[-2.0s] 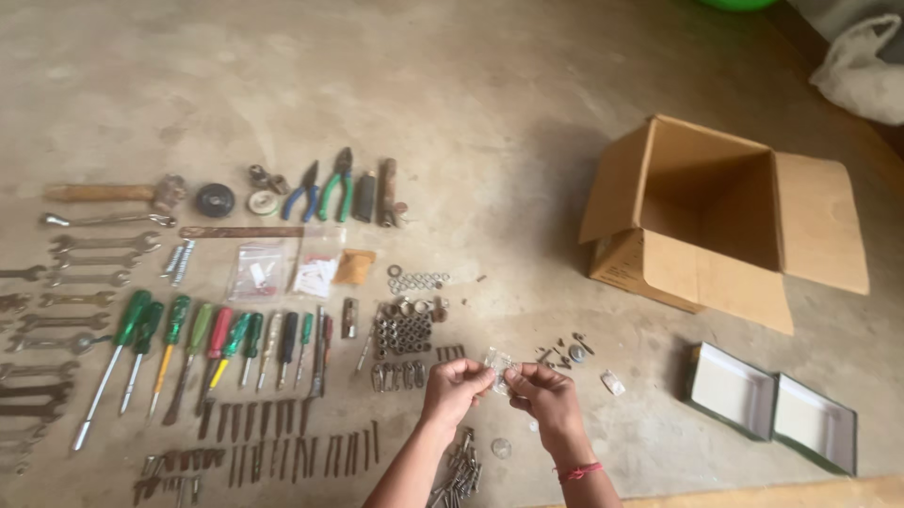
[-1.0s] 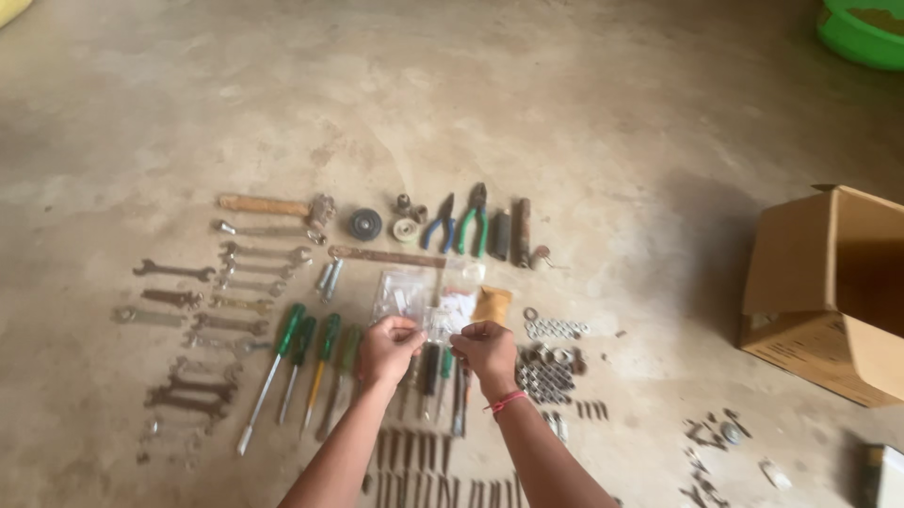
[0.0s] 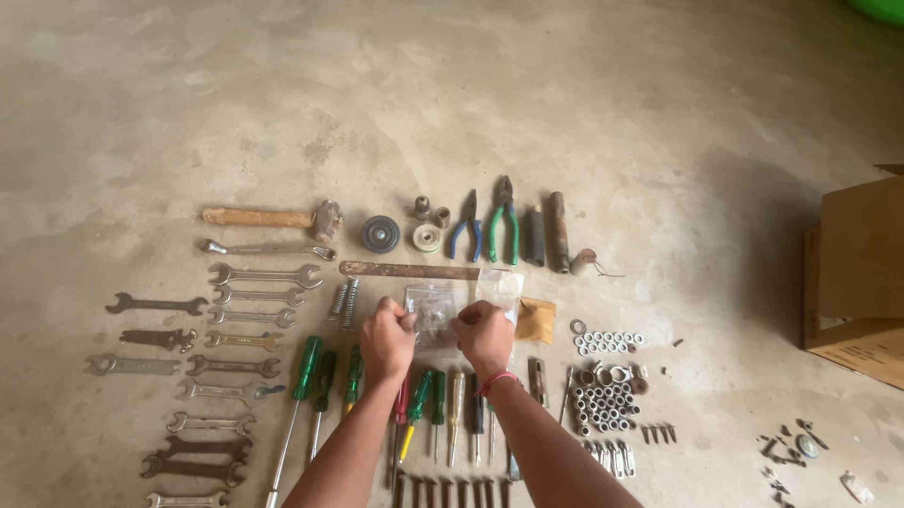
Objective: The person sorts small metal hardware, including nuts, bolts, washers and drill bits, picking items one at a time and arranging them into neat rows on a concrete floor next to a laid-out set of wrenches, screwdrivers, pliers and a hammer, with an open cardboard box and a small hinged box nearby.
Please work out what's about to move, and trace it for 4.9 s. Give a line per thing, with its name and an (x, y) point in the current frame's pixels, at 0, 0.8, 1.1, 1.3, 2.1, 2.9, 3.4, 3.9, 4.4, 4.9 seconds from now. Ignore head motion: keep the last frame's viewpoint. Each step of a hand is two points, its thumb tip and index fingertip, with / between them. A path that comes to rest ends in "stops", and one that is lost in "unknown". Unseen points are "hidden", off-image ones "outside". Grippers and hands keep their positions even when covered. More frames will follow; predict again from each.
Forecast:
small clear plastic packet: (434, 322) (419, 304) stops
small metal nut: hidden hidden hidden hidden (798, 491) outside outside (687, 388) (672, 359) (674, 348)
left hand: (409, 313)/(402, 317) (501, 390)/(500, 396) (615, 457)/(611, 467) (675, 484)/(674, 500) outside outside/(788, 506) (751, 497)/(748, 505) (677, 459)/(672, 466) (649, 440)/(644, 441) (658, 437)/(652, 438)
right hand: (455, 320)/(459, 320) (557, 408)/(557, 410) (654, 473)/(647, 470) (717, 500)/(711, 490) (809, 506)/(811, 486) outside outside/(764, 502) (691, 388)/(695, 379) (665, 376)/(668, 371) (675, 382)/(675, 371)

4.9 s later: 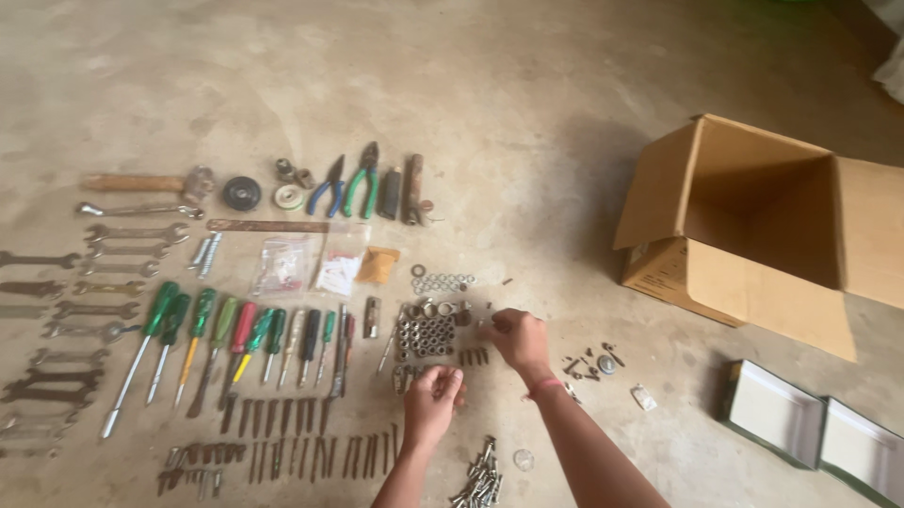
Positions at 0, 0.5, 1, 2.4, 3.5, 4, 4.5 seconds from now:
small shiny metal sleeve: hidden hidden hidden (530, 355) (486, 320) stops
left hand: (459, 374)/(459, 376) (557, 385)/(560, 376) (565, 371)/(569, 366) (523, 357)/(529, 353) (452, 346)/(457, 348) (454, 353)/(456, 351) (452, 359)/(455, 359)
right hand: (487, 329)/(492, 321) (608, 400)/(606, 385) (610, 400)/(606, 382) (539, 361)/(540, 347) (497, 319)/(497, 313) stops

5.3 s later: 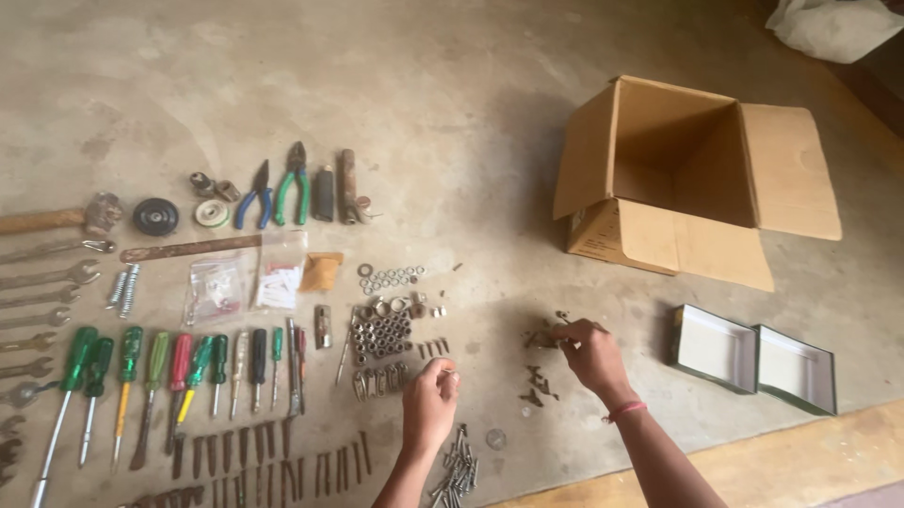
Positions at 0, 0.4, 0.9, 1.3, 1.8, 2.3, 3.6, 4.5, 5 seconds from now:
short dark screw: hidden hidden hidden hidden (547, 327) (418, 377) stops
short dark screw: hidden hidden hidden (552, 389) (583, 389) (503, 391) (474, 380) (424, 375) (423, 377)
left hand: (452, 375)/(452, 368) (514, 387)/(519, 375) (528, 378)/(537, 374) (549, 351)/(554, 344) (554, 349)/(556, 343) (426, 375)/(413, 370) (413, 383)/(409, 366) stops
right hand: (560, 341)/(553, 333) (548, 380)/(547, 368) (573, 384)/(571, 372) (559, 395)/(562, 384) (587, 389)/(584, 385) (510, 390)/(502, 383) (478, 381)/(479, 382) (429, 380)/(432, 378) (430, 378)/(434, 375)

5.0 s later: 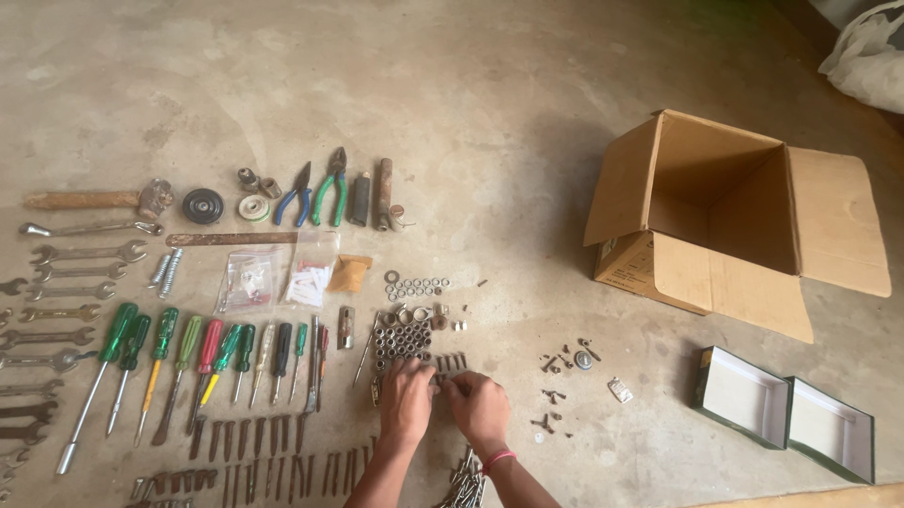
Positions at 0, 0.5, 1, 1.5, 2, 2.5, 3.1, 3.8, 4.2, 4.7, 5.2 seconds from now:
small dark bolt: hidden hidden hidden hidden hidden (581, 388) (596, 389) (459, 370) (467, 371) (453, 379) (453, 382)
left hand: (432, 387)/(431, 369) (433, 384)/(432, 366) (485, 377)/(485, 366) (548, 365)/(551, 355) (559, 394)/(574, 379) (561, 390)/(568, 389) (470, 369)/(469, 363) (449, 376)/(446, 376) (436, 385)/(431, 382) (428, 404)/(422, 387) (431, 413)/(424, 395)
right hand: (449, 383)/(453, 381) (458, 381)/(456, 377) (583, 393)/(582, 384) (591, 415)/(593, 399) (581, 399)/(582, 386) (589, 394)/(590, 385) (601, 388)/(594, 383) (464, 376)/(459, 367) (475, 380)/(471, 364) (454, 390)/(455, 372) (486, 399)/(482, 374)

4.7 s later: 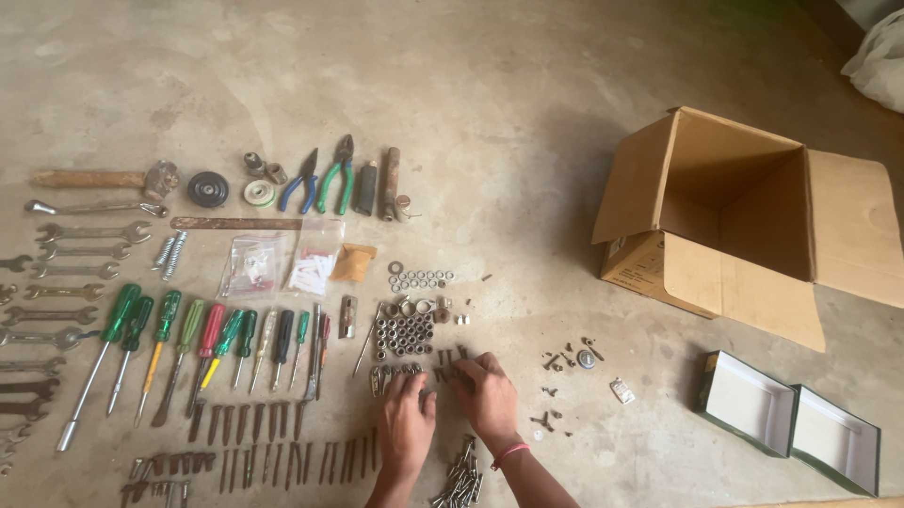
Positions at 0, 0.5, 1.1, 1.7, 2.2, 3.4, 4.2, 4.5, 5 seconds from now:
small rusty screw: hidden hidden (547, 418) (556, 424) (554, 402) (463, 372) stops
left hand: (430, 395)/(424, 377) (432, 404)/(425, 385) (523, 430)/(527, 414) (540, 423)/(543, 423) (483, 393)/(484, 387) (440, 416)/(434, 402) (433, 413)/(434, 404) stops
right hand: (456, 382)/(457, 364) (488, 392)/(485, 368) (564, 435)/(570, 418) (567, 432)/(570, 422) (566, 417)/(558, 404) (462, 380)/(468, 370) (476, 373)/(479, 367) stops

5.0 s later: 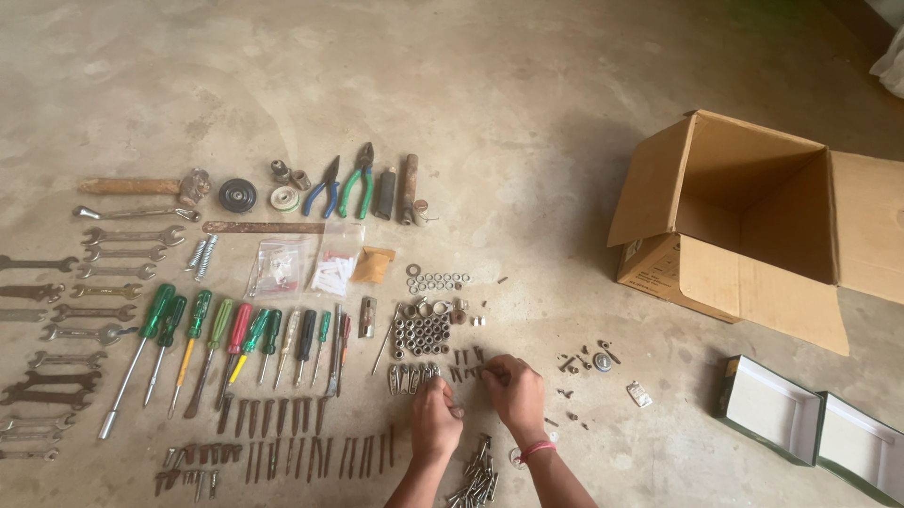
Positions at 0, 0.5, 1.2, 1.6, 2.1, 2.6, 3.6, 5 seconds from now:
left hand: (446, 409)/(448, 398) (449, 411)/(449, 398) (447, 409)/(447, 395) (451, 408)/(449, 399) (449, 410)/(449, 399) (536, 382)/(530, 373) (537, 359)/(541, 355) (497, 385)/(494, 380)
right hand: (488, 373)/(489, 365) (483, 342)/(479, 335) (475, 349)/(470, 342) (488, 354)/(487, 345) (490, 351)/(484, 337) (625, 363)/(623, 350) (584, 365)/(586, 354) (526, 356)/(529, 349)

